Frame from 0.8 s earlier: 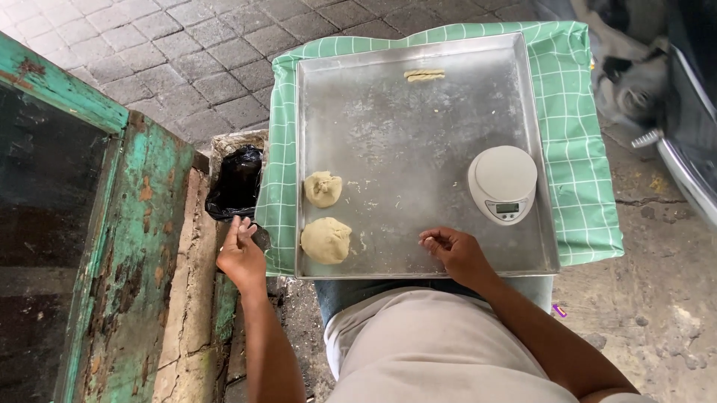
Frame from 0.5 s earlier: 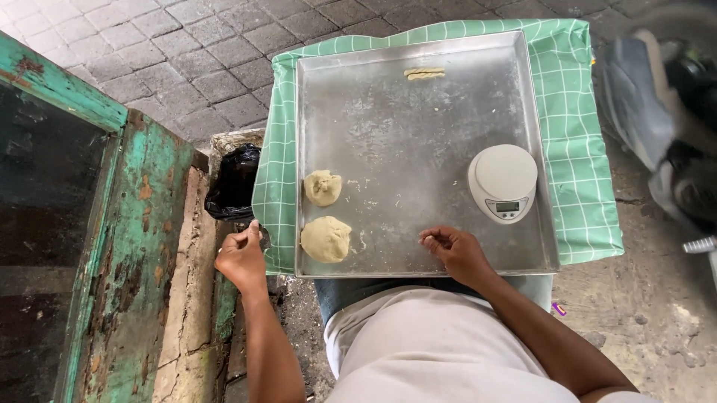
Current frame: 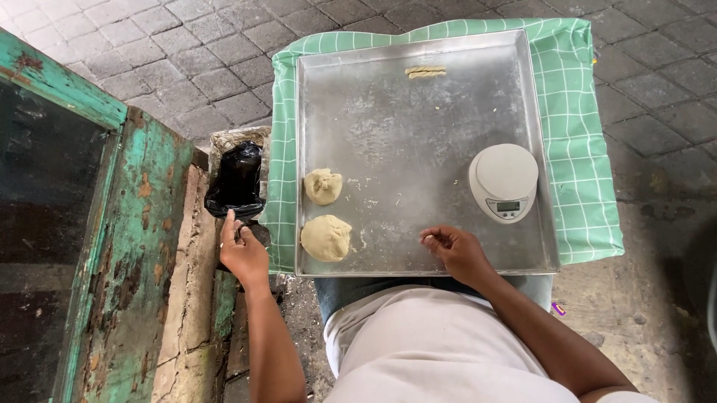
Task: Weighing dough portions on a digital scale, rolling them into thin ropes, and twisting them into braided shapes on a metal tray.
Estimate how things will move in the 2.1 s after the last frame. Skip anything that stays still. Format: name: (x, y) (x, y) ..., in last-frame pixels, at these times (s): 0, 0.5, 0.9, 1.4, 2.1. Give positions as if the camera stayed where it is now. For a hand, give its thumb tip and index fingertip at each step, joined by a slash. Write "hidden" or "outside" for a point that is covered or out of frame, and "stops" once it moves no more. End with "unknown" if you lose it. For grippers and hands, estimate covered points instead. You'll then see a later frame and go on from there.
left hand: (243, 232)/(229, 213) (321, 216)/(306, 200) (335, 217)/(318, 199) stops

